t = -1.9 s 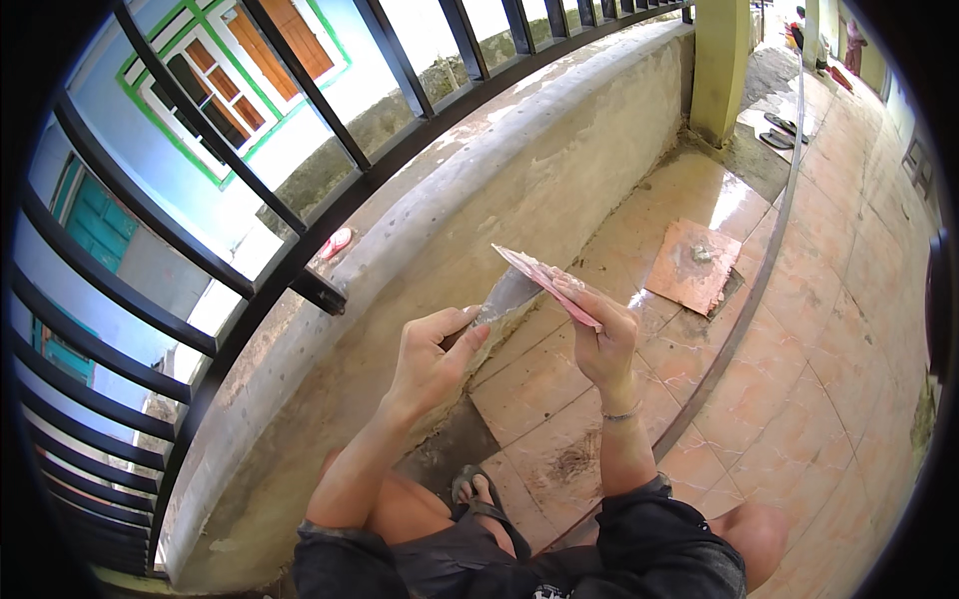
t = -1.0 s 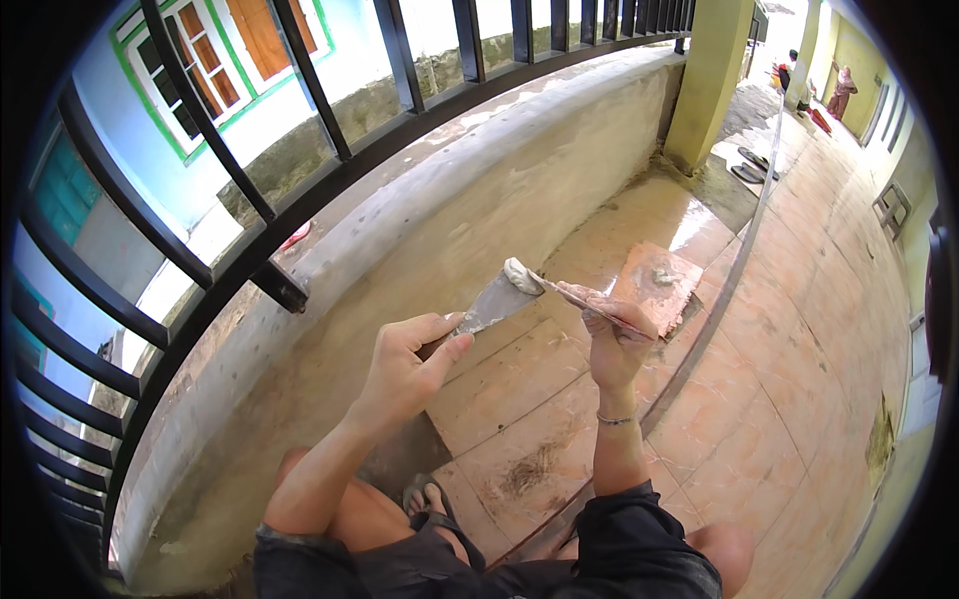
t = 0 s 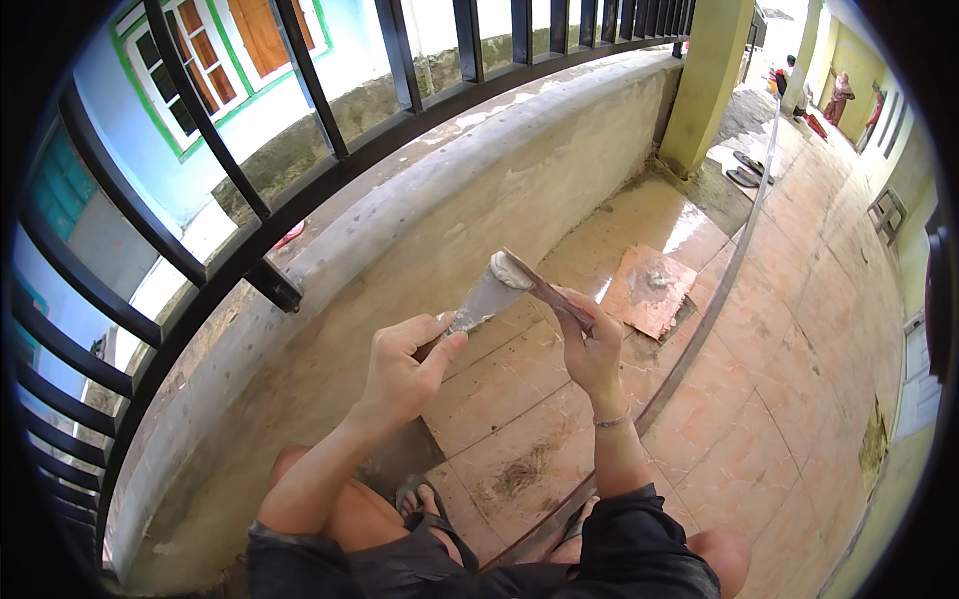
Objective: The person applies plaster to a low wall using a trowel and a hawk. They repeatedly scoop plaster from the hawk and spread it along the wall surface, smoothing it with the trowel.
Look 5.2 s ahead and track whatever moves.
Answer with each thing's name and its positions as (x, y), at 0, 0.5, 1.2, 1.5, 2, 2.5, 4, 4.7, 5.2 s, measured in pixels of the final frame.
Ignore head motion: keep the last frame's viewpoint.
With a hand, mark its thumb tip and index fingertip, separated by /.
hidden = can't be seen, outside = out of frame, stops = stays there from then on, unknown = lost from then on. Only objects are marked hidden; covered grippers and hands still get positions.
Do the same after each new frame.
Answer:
metal putty knife: (481, 304) (484, 295) (490, 305) (488, 299) (393, 249) (358, 281) (420, 283) (390, 264) (368, 261)
red plastic scraper: (548, 292) (572, 272) (546, 308) (566, 300) (543, 341) (449, 335) (440, 369) (398, 373) (422, 356)
left hand: (459, 337)/(453, 325) (466, 327)/(459, 305) (464, 334)/(474, 310) (454, 321)/(468, 296) (398, 272)/(398, 238) (348, 317)/(335, 288) (398, 324)/(391, 284) (383, 310)/(360, 272) (363, 304)/(339, 270)
right hand: (562, 310)/(559, 292) (571, 301)/(574, 280) (558, 329)/(563, 308) (580, 330)/(586, 298) (552, 357)/(557, 339) (446, 352)/(455, 338) (429, 377)/(428, 368) (400, 383)/(401, 377) (423, 355)/(430, 342)

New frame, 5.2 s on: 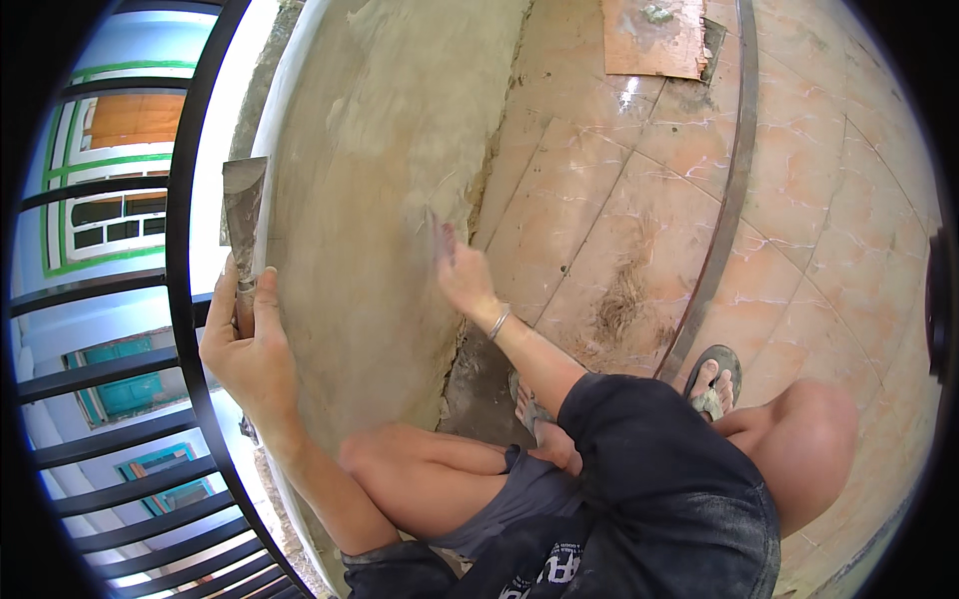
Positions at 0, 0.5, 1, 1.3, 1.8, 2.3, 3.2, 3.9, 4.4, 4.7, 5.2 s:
metal putty knife: (243, 232) (245, 223) (244, 213) (251, 206) (233, 227) (226, 245) (226, 255) (206, 271) (204, 279) (204, 274) (199, 287)
red plastic scraper: (441, 240) (483, 192) (461, 234) (454, 276) (481, 218) (493, 190) (483, 160) (356, 273) (410, 172) (369, 260) (435, 221)
left hand: (264, 274)/(232, 262) (266, 268)/(234, 255) (271, 262)/(233, 252) (270, 253)/(236, 244) (261, 275)/(233, 261) (253, 288)/(226, 273) (251, 298)/(225, 285) (236, 309)/(211, 295) (237, 315)/(212, 299) (238, 312)/(214, 298) (235, 320)/(211, 304)
right hand: (439, 239)/(442, 220) (466, 211)/(466, 195) (449, 259)/(452, 242) (450, 282)/(451, 259) (476, 229)/(478, 230) (476, 206)/(481, 204) (471, 180)/(473, 172) (370, 263)/(362, 215) (403, 197)/(396, 161) (394, 262)/(382, 230) (412, 247)/(418, 206)

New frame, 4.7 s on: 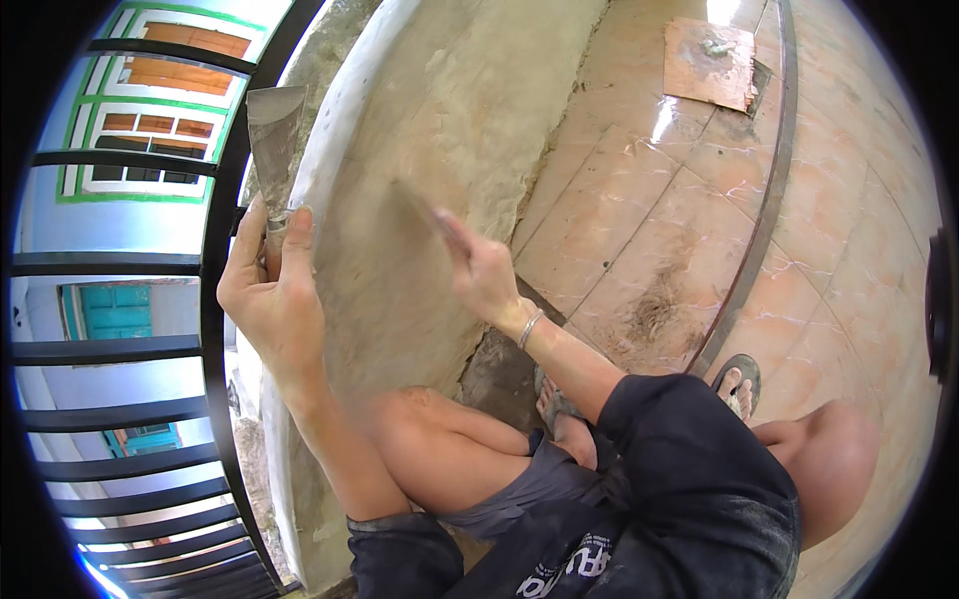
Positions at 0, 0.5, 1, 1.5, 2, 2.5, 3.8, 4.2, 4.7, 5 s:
metal putty knife: (274, 165) (267, 173) (277, 167) (268, 162) (273, 153) (277, 153) (237, 174) (240, 159) (246, 151) (244, 165)
red plastic scraper: (430, 214) (504, 188) (463, 146) (409, 175) (390, 226) (485, 207) (441, 110) (428, 137) (408, 157) (488, 129)
left hand: (304, 212)/(272, 198) (301, 217)/(272, 200) (311, 208)/(281, 193) (307, 201)/(285, 187) (307, 193)/(285, 183) (310, 190)/(284, 180) (283, 217)/(259, 197) (288, 202)/(263, 185) (292, 196)/(269, 179) (288, 206)/(264, 187)
right hand: (454, 221)/(450, 187) (476, 210)/(488, 172) (466, 174)/(468, 130) (427, 212)/(423, 178) (427, 212)/(414, 172) (465, 216)/(463, 181) (442, 153)/(448, 108) (447, 182)/(449, 141) (432, 175)/(424, 135) (496, 163)/(499, 144)

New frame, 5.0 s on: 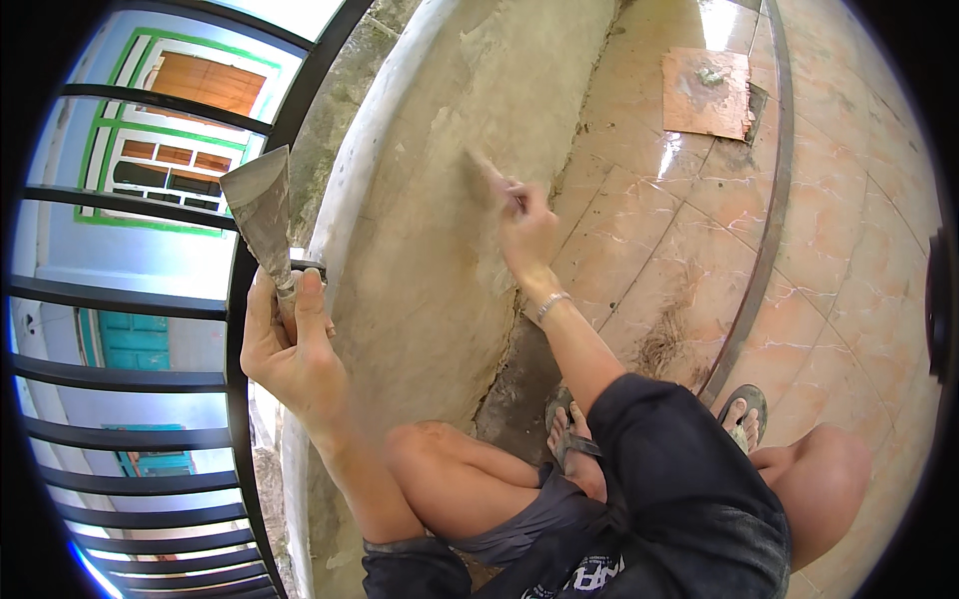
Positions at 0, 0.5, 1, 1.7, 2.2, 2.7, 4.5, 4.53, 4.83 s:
metal putty knife: (267, 229) (259, 237) (282, 214) (299, 191) (327, 177) (326, 182) (300, 211) (299, 209) (303, 197)
red plastic scraper: (493, 180) (446, 232) (450, 239) (465, 197) (473, 212) (470, 252) (537, 144) (543, 131) (502, 149)
left hand: (309, 269)/(286, 249) (304, 278)/(282, 261) (322, 259)/(299, 240) (340, 238)/(314, 220) (360, 217)/(336, 201) (358, 225)/(336, 210) (334, 249)/(319, 236) (335, 251)/(319, 238) (339, 238)/(323, 226)
right hand: (502, 213)/(504, 194) (457, 237)/(465, 197) (467, 226)/(471, 187) (486, 210)/(483, 181) (490, 203)/(483, 182) (487, 262)/(482, 248) (529, 164)/(520, 133) (537, 158)/(531, 127) (518, 172)/(506, 133)

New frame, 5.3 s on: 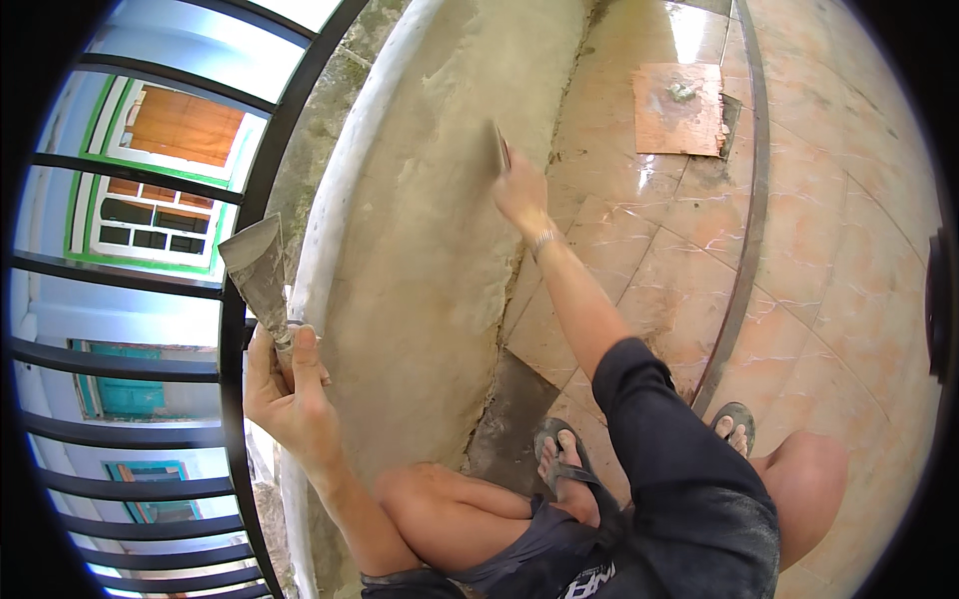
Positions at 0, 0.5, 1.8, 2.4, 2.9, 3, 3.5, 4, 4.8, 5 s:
metal putty knife: (265, 289) (272, 287) (251, 301) (255, 302) (258, 293) (266, 285) (270, 283) (267, 276) (489, 273) (500, 261)
red plastic scraper: (501, 150) (479, 133) (413, 233) (426, 256) (422, 291) (504, 263) (548, 201) (467, 349) (623, 211) (616, 222)
left hand: (305, 324)/(290, 309) (309, 323)/(297, 311) (295, 338)/(279, 322) (297, 342)/(281, 325) (300, 325)/(284, 307) (303, 322)/(289, 304) (310, 316)/(300, 301) (307, 311)/(300, 301) (462, 325)/(456, 283) (468, 317)/(464, 274)
right hand: (502, 189)/(497, 153) (486, 166)/(477, 138) (443, 260)/(426, 220) (459, 255)/(455, 248) (454, 293)/(438, 262) (497, 262)/(492, 240) (545, 215)/(547, 195) (487, 357)/(478, 344) (632, 256)/(642, 219) (616, 278)/(624, 245)

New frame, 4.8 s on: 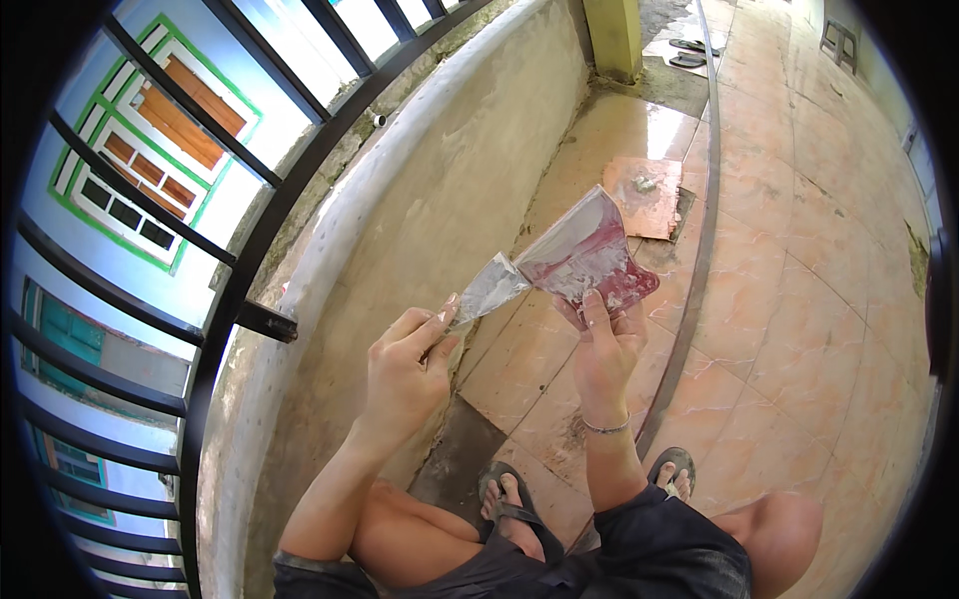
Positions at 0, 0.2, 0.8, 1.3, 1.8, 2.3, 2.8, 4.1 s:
metal putty knife: (479, 295) (491, 285) (524, 268) (516, 271) (506, 265) (535, 277) (544, 291) (513, 238)
red plastic scraper: (589, 259) (582, 269) (650, 240) (566, 307) (571, 310) (657, 251) (597, 232) (650, 205)
left hand: (448, 337)/(452, 299) (456, 329)/(463, 289) (490, 312)/(496, 276) (490, 319)/(499, 284) (479, 316)/(483, 281) (494, 321)/(504, 287) (500, 330)/(515, 296) (483, 291)/(483, 248)
right hand: (593, 293)/(602, 266) (579, 311)/(586, 288) (650, 277)/(657, 257) (585, 327)/(601, 308) (579, 327)/(595, 298) (654, 270)/(656, 250) (616, 256)/(608, 248) (658, 202)/(663, 199)

